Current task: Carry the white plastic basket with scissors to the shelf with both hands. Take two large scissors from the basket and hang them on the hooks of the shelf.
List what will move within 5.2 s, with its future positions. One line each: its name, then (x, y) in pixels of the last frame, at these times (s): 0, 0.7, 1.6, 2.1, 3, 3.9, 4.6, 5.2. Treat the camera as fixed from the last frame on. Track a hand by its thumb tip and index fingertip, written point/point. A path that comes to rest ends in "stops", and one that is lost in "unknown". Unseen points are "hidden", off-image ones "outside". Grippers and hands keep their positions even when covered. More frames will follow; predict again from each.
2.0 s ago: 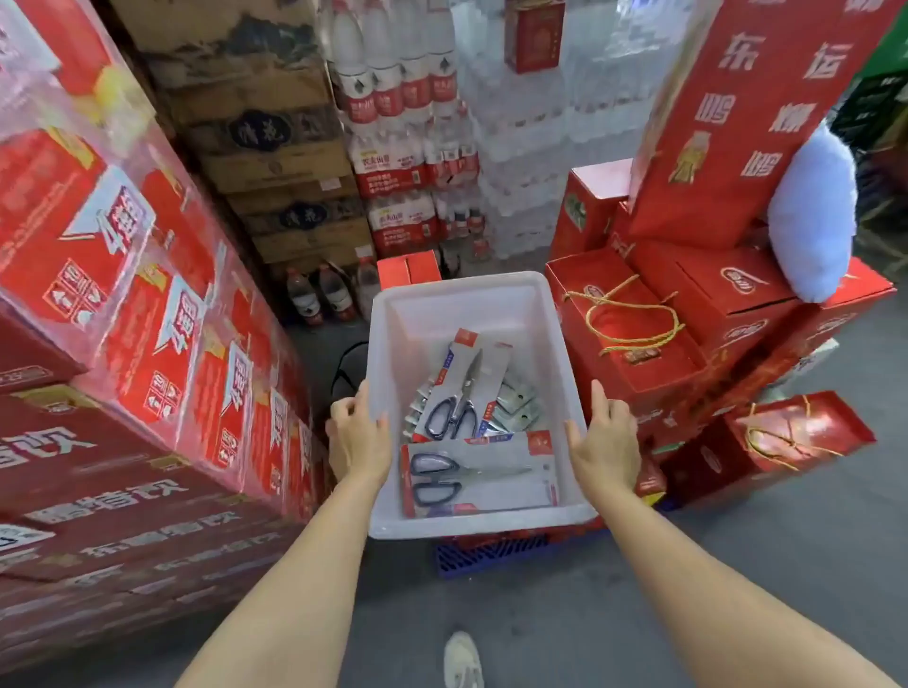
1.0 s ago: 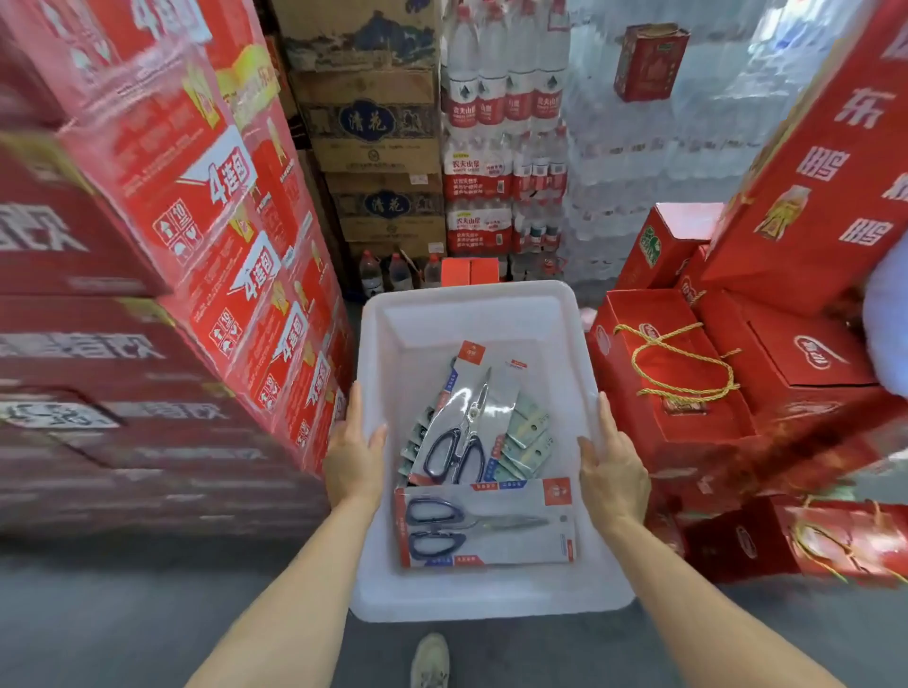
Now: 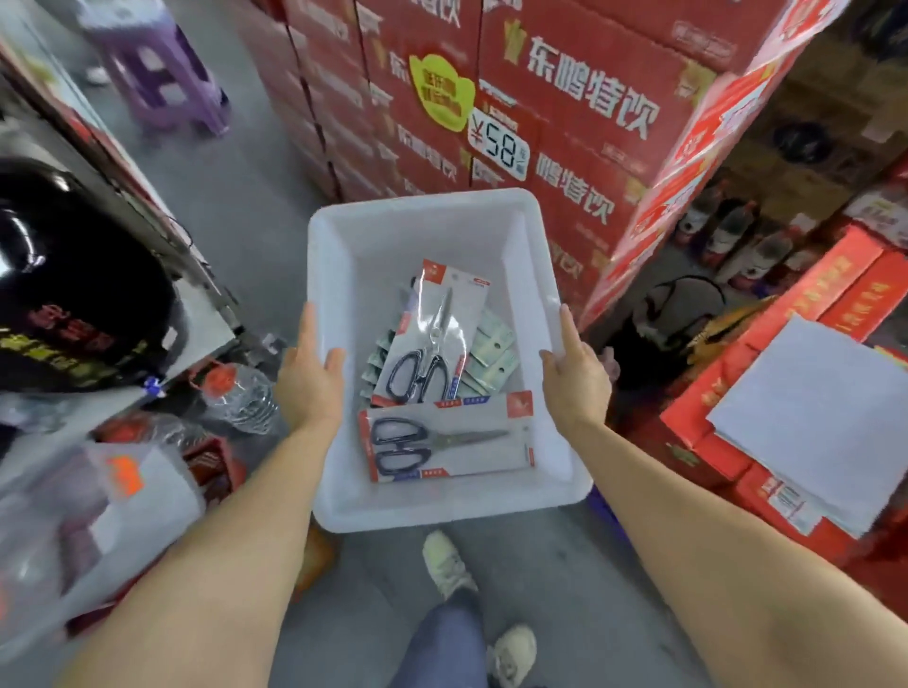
white plastic basket: (440, 357) (298, 197) (187, 28) outside outside outside outside outside
large scissors on red-white card: (448, 437) (333, 270) (229, 92) (176, 25) outside outside outside (121, 6)
large scissors on red-white card: (433, 336) (298, 202) (190, 50) outside outside outside outside outside
left hand: (335, 348)/(303, 304) (210, 223)/(167, 190) (123, 64)/(80, 39) outside outside outside outside outside
right hand: (549, 348)/(571, 301) (393, 175)/(395, 135) (261, 17)/outside outside outside outside outside outside

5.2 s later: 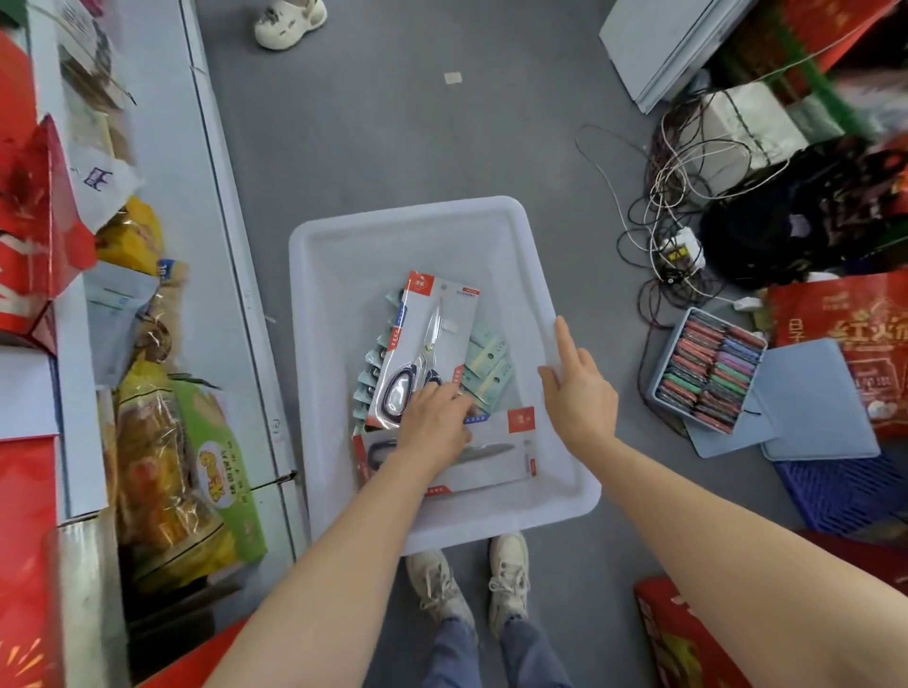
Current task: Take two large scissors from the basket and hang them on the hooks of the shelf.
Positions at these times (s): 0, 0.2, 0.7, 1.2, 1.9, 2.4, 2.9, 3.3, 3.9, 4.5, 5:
large scissors on red-white card: (454, 454) (444, 447) (466, 366) (498, 380) (477, 314) (343, 159) hidden hidden hidden hidden hidden
large scissors on red-white card: (426, 348) (426, 348) (426, 348) (429, 356) (353, 314) outside hidden hidden hidden hidden hidden
left hand: (472, 427)/(472, 401) (459, 418)/(454, 421) (432, 330)/(438, 332) (412, 340)/(381, 330) (323, 305)/(280, 264) unknown
right hand: (549, 364)/(565, 317) (552, 362)/(571, 326) (492, 360)/(501, 334) (527, 370)/(538, 328) (514, 308)/(543, 238) (445, 121)/outside unknown

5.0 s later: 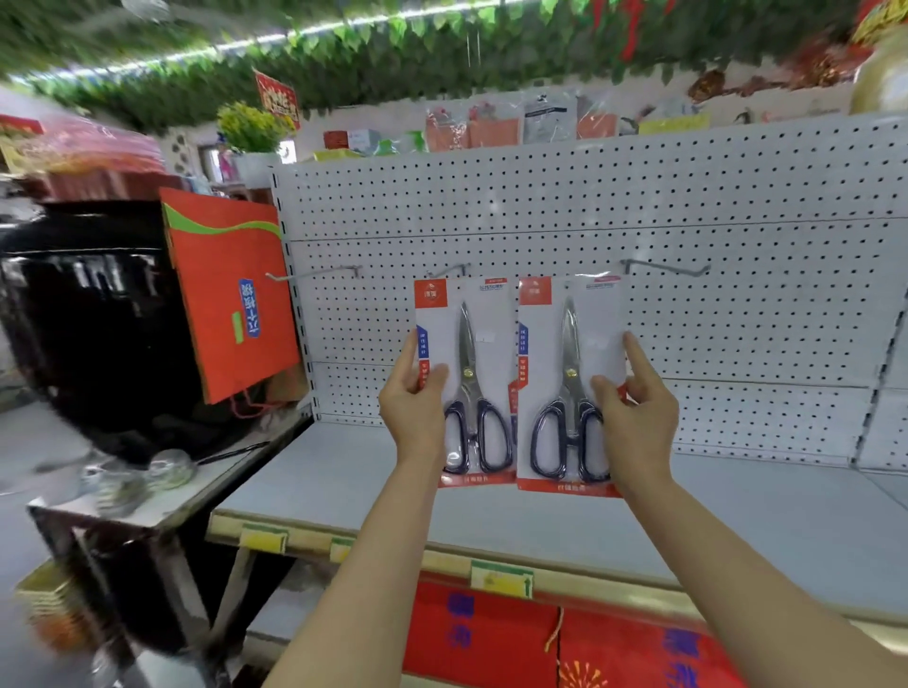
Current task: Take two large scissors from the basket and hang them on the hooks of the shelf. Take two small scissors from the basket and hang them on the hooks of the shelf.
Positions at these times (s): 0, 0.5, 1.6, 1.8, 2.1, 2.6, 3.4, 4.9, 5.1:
large scissors on red-white card: (570, 384) (517, 361) (461, 344) (440, 347) (426, 352) (434, 347) (439, 328) hidden hidden
large scissors on red-white card: (467, 382) (431, 354) (429, 331) (414, 327) stops
left hand: (443, 367)/(414, 329) (409, 343)/(381, 311) (423, 329)/(409, 308) (384, 294)/(378, 279) (433, 285)/(424, 253) (442, 298)/(435, 268) (444, 304)/(437, 260) outside outside
right hand: (599, 377)/(628, 331) (549, 355)/(572, 310) (495, 348)/(518, 305) (473, 351)/(493, 309) (455, 355)/(475, 315) (459, 352)/(477, 317) (462, 347)/(487, 320) outside outside

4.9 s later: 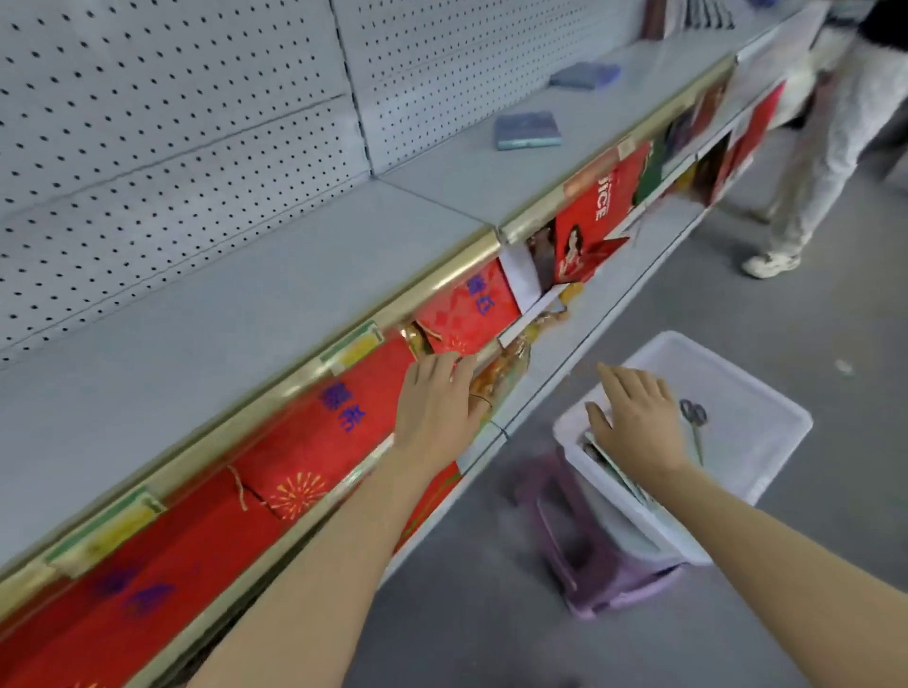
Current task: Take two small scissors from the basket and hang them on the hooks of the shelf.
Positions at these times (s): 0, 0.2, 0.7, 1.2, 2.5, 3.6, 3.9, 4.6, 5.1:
small scissors in pale green pack: hidden hidden hidden hidden (677, 428) (461, 289) (241, 263) (35, 32) outside
small scissors in pale green pack: (695, 430) (695, 430) (695, 430) (695, 430) (693, 442) (512, 358) (354, 306) (223, 130) (201, 94)
left hand: (481, 407)/(467, 364) (534, 426)/(524, 386) (654, 439)/(646, 412) (664, 449)/(657, 427) (682, 435)/(678, 429) (443, 297)/(455, 292) (161, 221)/(189, 216) outside outside
right hand: (597, 403)/(605, 368) (658, 434)/(670, 414) (737, 446)/(740, 419) (698, 447)/(673, 438) (721, 430)/(709, 426) (513, 339)/(497, 321) (354, 272)/(338, 245) (184, 37)/outside (159, 7)/outside

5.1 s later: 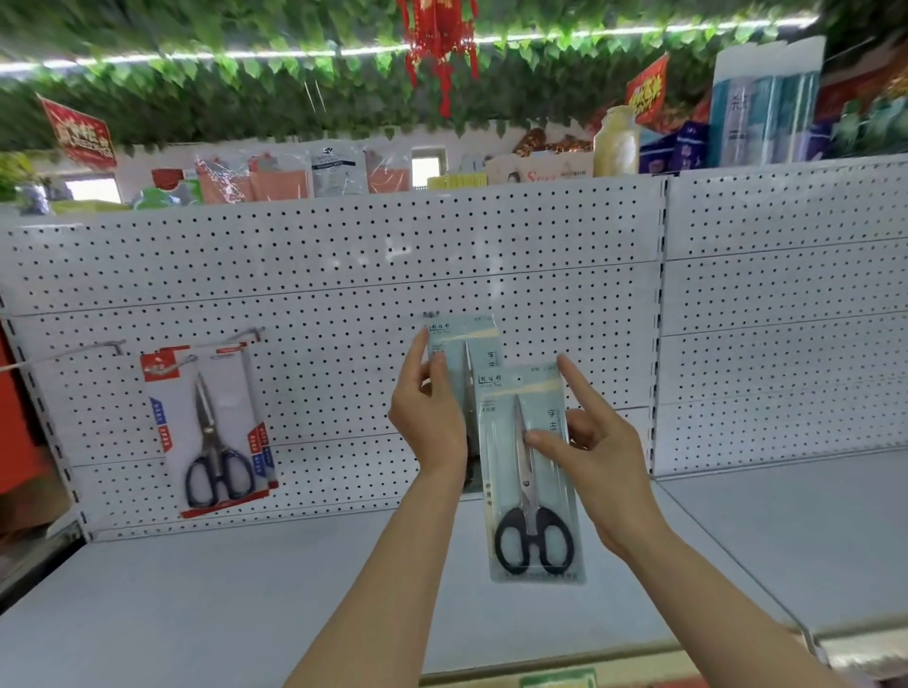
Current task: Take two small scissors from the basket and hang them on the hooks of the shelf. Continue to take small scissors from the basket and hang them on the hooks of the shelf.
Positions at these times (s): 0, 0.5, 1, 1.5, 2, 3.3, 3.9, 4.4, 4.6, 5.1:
small scissors in pale green pack: (465, 390) (449, 390) (434, 379) hidden hidden hidden hidden hidden hidden hidden
small scissors in pale green pack: (529, 472) (507, 460) (482, 437) (467, 413) (451, 402) hidden hidden hidden hidden hidden
left hand: (435, 353)/(423, 330) (429, 363)/(417, 337) (427, 360)/(414, 340) (465, 367)/(441, 322) (454, 365)/(433, 323) outside outside outside outside outside
right hand: (530, 429)/(563, 350) (513, 418)/(544, 344) (485, 399)/(512, 329) (467, 376)/(498, 321) (466, 379)/(491, 322) outside outside outside outside outside

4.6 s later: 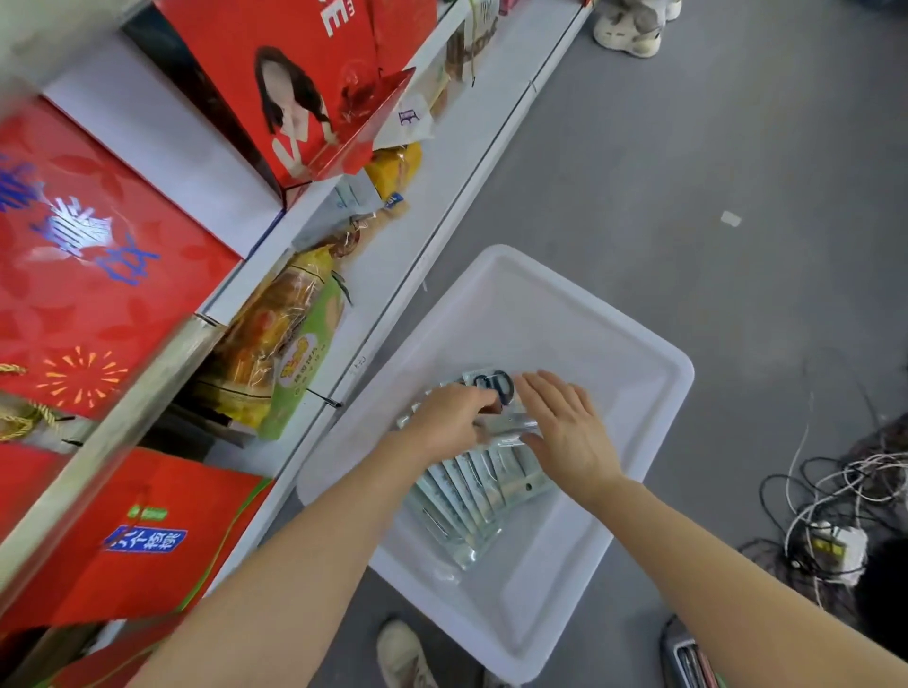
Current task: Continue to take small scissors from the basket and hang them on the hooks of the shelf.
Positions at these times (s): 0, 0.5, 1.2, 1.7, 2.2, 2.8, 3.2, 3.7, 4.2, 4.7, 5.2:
small scissors in pale green pack: (508, 440) (506, 424) (425, 364) outside hidden hidden hidden hidden hidden hidden hidden
small scissors in pale green pack: (505, 424) (546, 390) (531, 395) (223, 362) hidden hidden hidden hidden hidden hidden hidden
left hand: (485, 429)/(487, 418) (515, 461)/(525, 419) (415, 354)/(417, 328) outside unknown
right hand: (528, 435)/(523, 385) (566, 373)/(560, 375) (540, 357)/(561, 308) (141, 291)/(133, 118) unknown

